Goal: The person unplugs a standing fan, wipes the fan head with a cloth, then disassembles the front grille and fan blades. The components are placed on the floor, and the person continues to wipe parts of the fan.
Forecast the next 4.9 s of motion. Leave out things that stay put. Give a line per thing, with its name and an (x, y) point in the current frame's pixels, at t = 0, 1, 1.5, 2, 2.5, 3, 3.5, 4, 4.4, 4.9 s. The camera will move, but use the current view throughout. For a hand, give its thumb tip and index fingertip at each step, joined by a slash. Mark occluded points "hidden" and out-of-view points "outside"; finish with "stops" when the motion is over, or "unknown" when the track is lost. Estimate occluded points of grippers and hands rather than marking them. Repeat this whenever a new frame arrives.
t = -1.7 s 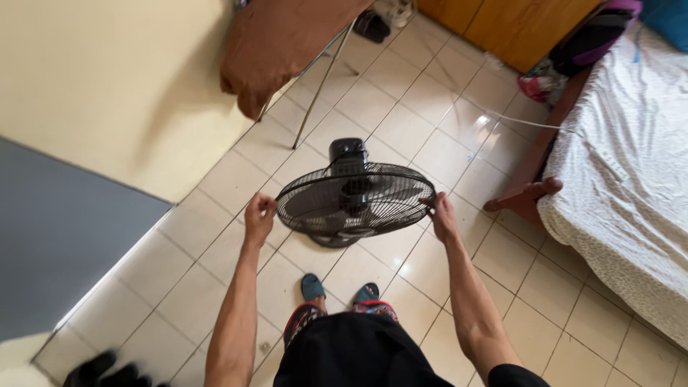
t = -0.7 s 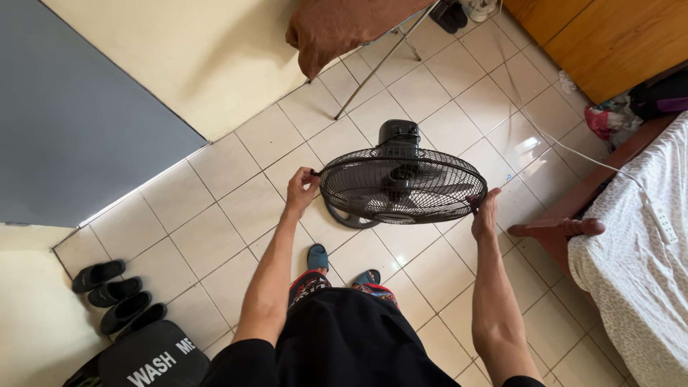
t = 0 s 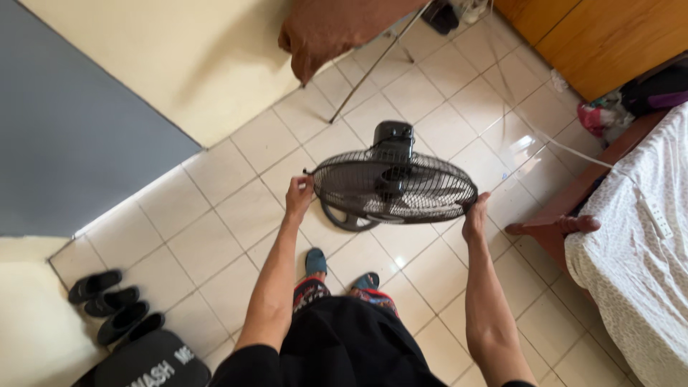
black wire front fan grille: (393, 201) (395, 198) (399, 194) (406, 208) (410, 247) (399, 298) outside outside outside outside
left hand: (310, 176)/(307, 179) (311, 180)/(313, 179) (306, 169)/(314, 173) (309, 178)/(315, 185) (311, 209)/(314, 215) (306, 245)/(298, 222) (299, 286)/(299, 260) (301, 311)/(301, 280) (314, 299)/(315, 269) (382, 289)/(387, 260)
right hand: (490, 188)/(466, 185) (489, 182)/(469, 191) (497, 168)/(480, 180) (499, 190)/(476, 191) (495, 214)/(471, 210) (486, 252)/(469, 240) (493, 336)/(499, 294) (493, 343)/(511, 315) (501, 359)/(499, 328) outside/(540, 373)

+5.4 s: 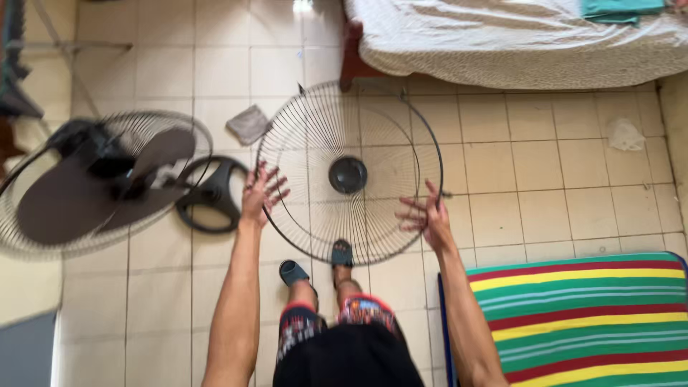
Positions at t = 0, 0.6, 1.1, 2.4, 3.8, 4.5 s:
black wire front fan grille: (348, 174) (378, 191) (373, 193) (389, 192) stops
left hand: (260, 169)/(265, 162) (313, 204)/(312, 204) (314, 214)/(313, 207) (284, 205)/(267, 192) (124, 247)/(103, 250) outside
right hand: (433, 194)/(427, 179) (401, 231)/(408, 227) (383, 226)/(392, 225) (316, 176)/(315, 172) (139, 236)/(122, 232) (100, 250)/(87, 243)

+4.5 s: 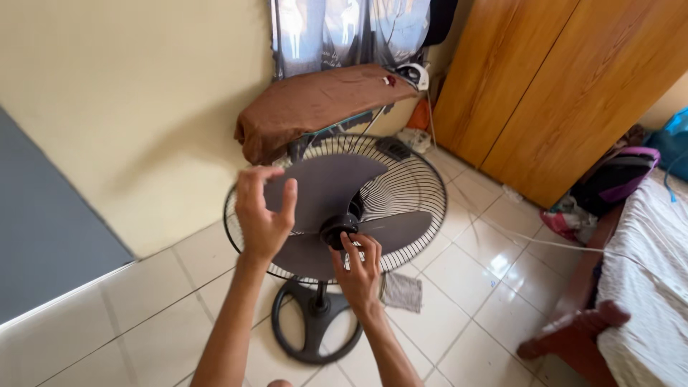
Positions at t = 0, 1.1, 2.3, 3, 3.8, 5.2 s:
gray three-blade fan propeller: (340, 225) (340, 225) (357, 240) (361, 241) (362, 235) (359, 257)
small black blade cap nut: (340, 235) (340, 235) (361, 254) (365, 251) (367, 257) (359, 261)
black standing fan: (338, 213) (338, 213) (350, 218) (352, 214) (349, 215) (350, 221)
left hand: (289, 185)/(278, 177) (301, 130)/(300, 127) (345, 231)/(354, 246) (335, 229)/(344, 239) (343, 225)/(356, 234) (328, 260)/(345, 252)
right hand: (335, 249)/(343, 236) (365, 252)/(351, 267) (363, 249)/(352, 259) (364, 243)/(354, 255) (362, 256)/(359, 269) (355, 260)/(353, 279)

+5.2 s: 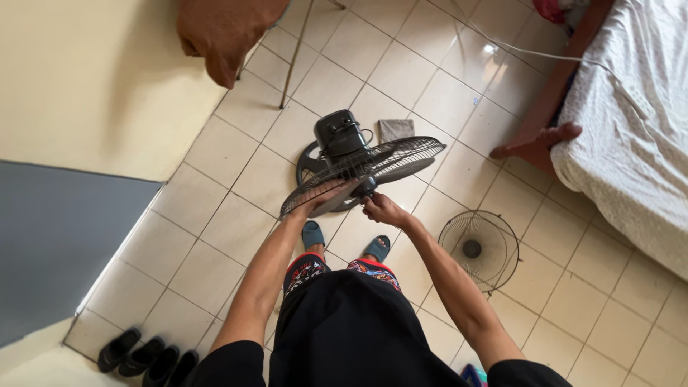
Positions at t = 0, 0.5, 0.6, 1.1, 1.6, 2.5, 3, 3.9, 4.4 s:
gray three-blade fan propeller: (364, 183) (362, 182) (363, 181) (366, 179) (361, 172) stops
small black blade cap nut: (368, 195) (366, 195) (367, 194) (373, 189) stops
left hand: (343, 198)/(354, 185) (350, 184)/(356, 180) (350, 183)/(357, 177) (359, 187)/(365, 178) (351, 183)/(360, 186) (347, 187)/(358, 178) (342, 176)/(357, 175) (344, 186)/(353, 179) (346, 178)/(354, 177)
right hand: (365, 199)/(368, 210) (378, 186)/(361, 197) (383, 187)/(363, 200) (386, 184)/(374, 196) (382, 182)/(370, 194) (371, 180)/(370, 188) (378, 185)/(382, 179) (383, 182)/(380, 182) (373, 188)/(373, 184)

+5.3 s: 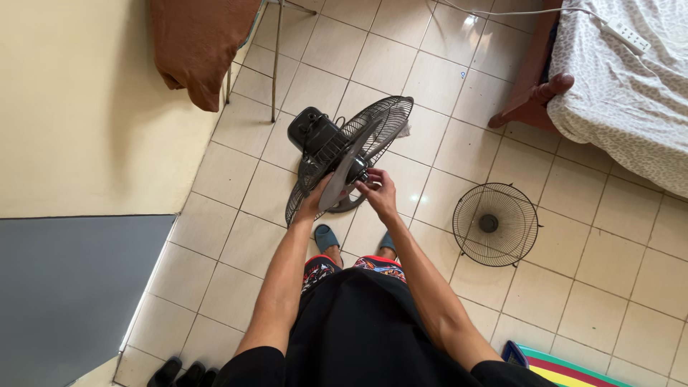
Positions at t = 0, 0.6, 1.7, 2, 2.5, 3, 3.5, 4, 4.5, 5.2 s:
right hand: (360, 180)/(367, 173) (366, 173)/(360, 180) (359, 176)/(361, 177) (378, 173)/(368, 181) (358, 176)/(366, 170) (375, 169)/(369, 174) (367, 171)/(355, 186) (369, 170)/(358, 185) (369, 170)/(368, 171) (361, 179)/(369, 173)

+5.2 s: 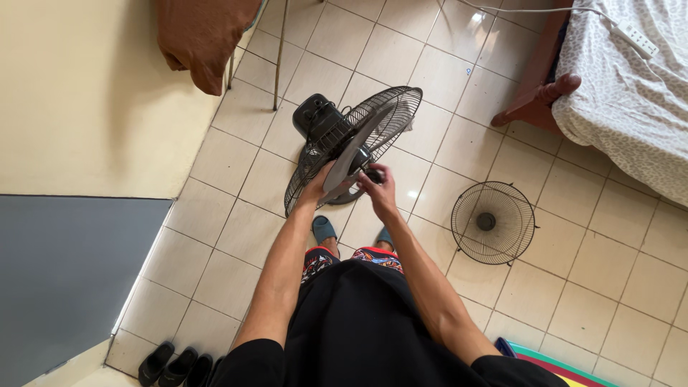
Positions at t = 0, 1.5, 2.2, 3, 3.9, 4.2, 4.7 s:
gray three-blade fan propeller: (356, 156) (360, 146) (366, 167) (435, 204) (410, 254) (439, 258) (468, 247)
small black blade cap nut: (373, 174) hidden hidden hidden hidden (515, 249) hidden
left hand: (340, 161)/(349, 160) (345, 143)/(352, 149) (347, 169)/(356, 175) (359, 212)/(337, 194) (324, 279)/(336, 255) (366, 302)/(364, 278) (487, 360)/(505, 339)
right hand: (365, 171)/(372, 165) (346, 179)/(361, 150) (354, 192)/(368, 169) (415, 211)/(461, 197) (540, 244)/(501, 244) (536, 234)/(509, 228) (485, 241)/(462, 240)

